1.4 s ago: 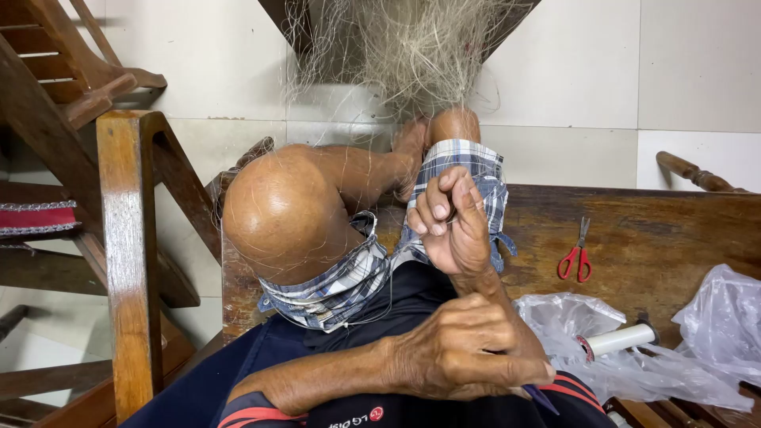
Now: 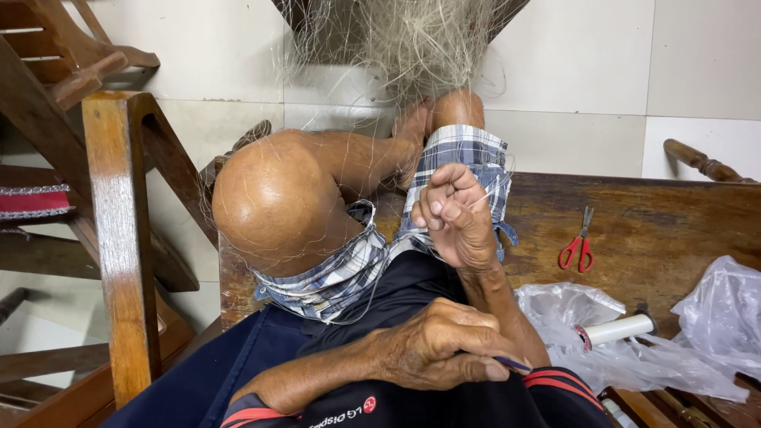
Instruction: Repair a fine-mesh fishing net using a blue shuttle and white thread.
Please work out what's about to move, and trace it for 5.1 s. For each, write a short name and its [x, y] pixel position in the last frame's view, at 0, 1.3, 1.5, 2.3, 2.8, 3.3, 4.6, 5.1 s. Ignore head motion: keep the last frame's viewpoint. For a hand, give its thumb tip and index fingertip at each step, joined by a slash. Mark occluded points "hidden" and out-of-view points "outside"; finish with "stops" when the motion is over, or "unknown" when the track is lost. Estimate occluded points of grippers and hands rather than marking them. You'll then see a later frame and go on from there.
blue netting shuttle: [511, 364] [687, 411] [735, 418] [759, 413] outside hidden [429, 172] [428, 169]
fine-mesh fishing net: [410, 53] [392, 52] [391, 54] [395, 51] [407, 48] [413, 45] [420, 46] [420, 47]
white thread: [476, 202] [479, 195] [479, 193] [480, 184] [502, 187] [506, 192] [517, 199] [516, 200]
left hand: [503, 377]/[527, 365] [580, 383]/[621, 359] [433, 299]/[458, 283] [658, 397]/[711, 371] [669, 424]/[722, 403] outside [426, 192]/[445, 191] [427, 178]/[433, 201]
right hand: [447, 207]/[438, 179] [440, 194]/[431, 192] [445, 191]/[430, 191] [464, 178]/[439, 172] [485, 169]/[473, 173] [489, 176]/[479, 182] [490, 197]/[476, 200] [486, 193]/[477, 198]

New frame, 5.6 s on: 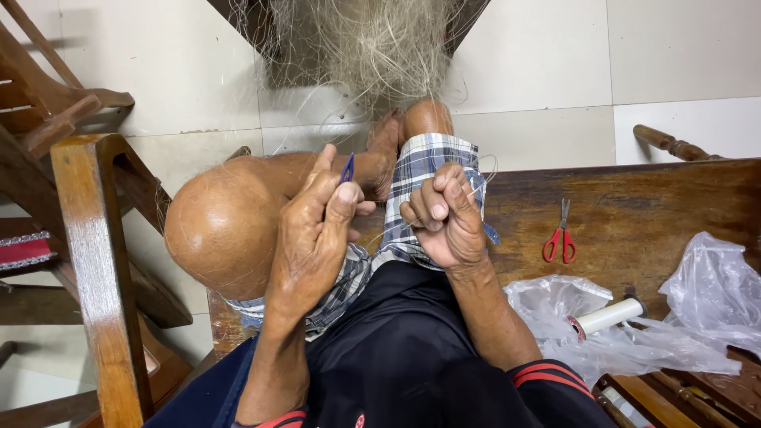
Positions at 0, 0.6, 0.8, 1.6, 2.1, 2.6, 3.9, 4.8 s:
blue netting shuttle: [347, 170] [343, 170] [346, 173] [543, 368] [599, 383] [626, 399] [641, 365] [720, 268]
fine-mesh fishing net: [378, 57] [377, 58] [382, 59] [380, 64] [373, 63] [370, 64] [365, 67] [364, 69]
white thread: [476, 190] [469, 184] [471, 182] [470, 187] [466, 188] [464, 190] [463, 200] [467, 196]
left hand: [346, 186]/[361, 204] [341, 184]/[355, 202] [346, 183]/[362, 199] [524, 369]/[519, 355] [571, 385]/[560, 365] [593, 397]/[581, 373] [607, 367]/[597, 345] [697, 282]/[684, 258]
right hand: [450, 181]/[443, 185] [437, 178]/[432, 181] [439, 178]/[433, 181] [435, 184]/[429, 190] [435, 185]/[429, 190] [433, 187]/[426, 190] [418, 217]/[422, 192] [426, 216]/[426, 190]

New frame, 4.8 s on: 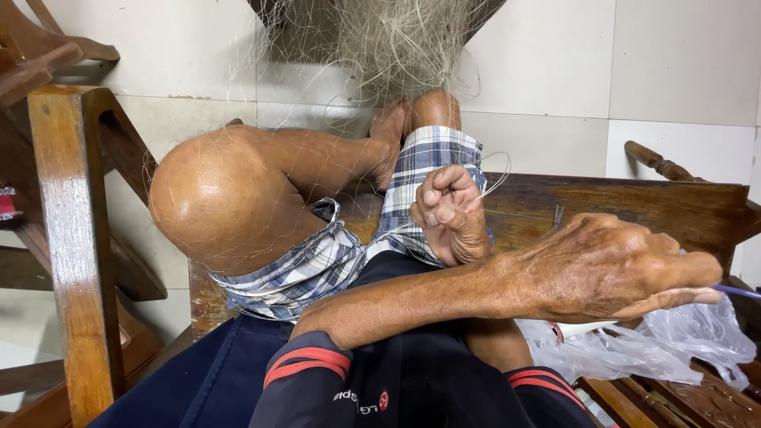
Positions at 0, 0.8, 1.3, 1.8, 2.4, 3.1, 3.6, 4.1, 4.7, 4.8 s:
blue netting shuttle: [732, 291] [582, 341] [485, 293] [411, 220] [392, 216] [371, 222] [366, 215] [359, 208] [381, 365] [419, 353]
fine-mesh fishing net: [392, 52] [400, 49] [399, 51] [401, 52] [408, 52] [393, 57] stops
white thread: [483, 196] [482, 194] [478, 194] [479, 196] [482, 196] [461, 191] stops
left hand: [710, 303]/[695, 278] [570, 351]/[569, 329] [484, 301]/[493, 280] [403, 231]/[391, 231] [384, 230]/[364, 237] [365, 234]/[354, 243] [359, 229]/[356, 230] [356, 221]/[358, 211] [380, 358]/[381, 330] [414, 353]/[413, 327]
right hand: [439, 212]/[440, 186] [449, 196]/[442, 181] [449, 192]/[431, 184] [440, 197]/[427, 193] [441, 195]/[428, 196] [421, 190]/[412, 188] [415, 191]/[407, 191] [419, 191]/[410, 192] stops

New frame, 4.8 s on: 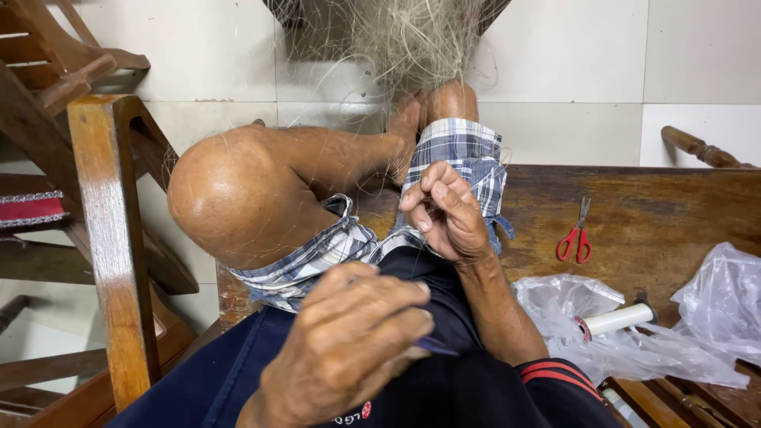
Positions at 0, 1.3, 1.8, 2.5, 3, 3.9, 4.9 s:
blue netting shuttle: [433, 347] [579, 411] [601, 410] [563, 352] [563, 340] [567, 331] [543, 309]
fine-mesh fishing net: [404, 50] [387, 51] [380, 51] [383, 49] [395, 45] [391, 43] [398, 37]
white thread: [478, 187] [479, 181] [475, 181] [475, 176] [487, 180] [471, 176] [484, 151]
left hand: [428, 347]/[427, 320] [558, 411]/[588, 394] [575, 412]/[611, 397] [541, 367]/[563, 342] [548, 354]/[563, 330] [547, 348]/[567, 322] [530, 324]/[547, 304]
right hand: [436, 189]/[428, 189] [436, 185]/[430, 185] [434, 186]/[429, 186] [445, 162]/[428, 172] [459, 162]/[441, 170] [483, 169]/[489, 163] [475, 142]/[464, 144]

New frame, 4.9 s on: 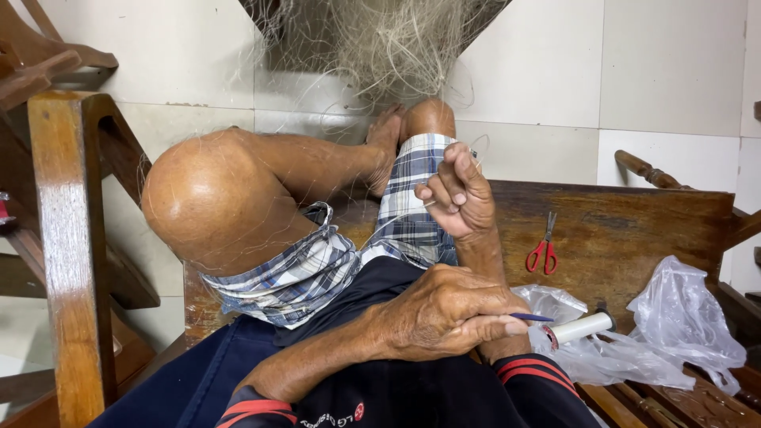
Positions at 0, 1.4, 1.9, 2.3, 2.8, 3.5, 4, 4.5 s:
blue netting shuttle: [528, 316] [523, 309] [521, 309] [519, 308] [515, 304] [517, 308] [493, 298] [532, 355]
white thread: [468, 166] [487, 159] [490, 158] [490, 151] [503, 162] [506, 158] stops
left hand: [516, 331]/[531, 312] [514, 323]/[531, 307] [512, 323]/[531, 307] [511, 323]/[524, 307] [509, 319]/[522, 302] [510, 321]/[525, 306] [494, 311]/[509, 295] [520, 367]/[518, 354]
right hand: [460, 157]/[450, 159] [483, 163]/[491, 143] [471, 144]/[461, 134] [450, 151]/[439, 138] [470, 151]/[469, 153] [482, 145]/[476, 148] [487, 145]/[481, 150] [487, 148]/[482, 149]

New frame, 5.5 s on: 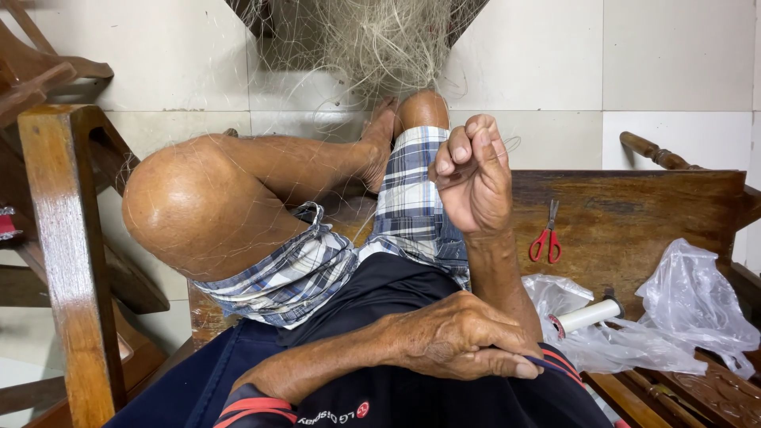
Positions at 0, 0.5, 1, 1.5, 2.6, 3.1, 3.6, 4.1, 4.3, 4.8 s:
blue netting shuttle: [542, 364] [534, 353] [395, 218] [392, 169] [378, 173] [375, 176] [361, 233] [477, 336] [494, 348] [511, 360]
white thread: [502, 150] [503, 151] [512, 159] stops
left hand: [526, 377]/[546, 361] [520, 364]/[517, 354] [397, 233]/[409, 224] [392, 185]/[385, 212] [377, 189]/[383, 206] [375, 192]/[389, 199] [367, 244]/[383, 235] [471, 346]/[488, 325] [486, 360]/[504, 338] [498, 375]/[519, 352]
right hand: [480, 134]/[473, 134] [484, 136]/[476, 135] [490, 141]/[483, 144] [490, 149]/[483, 150] [487, 145]/[482, 146] stops

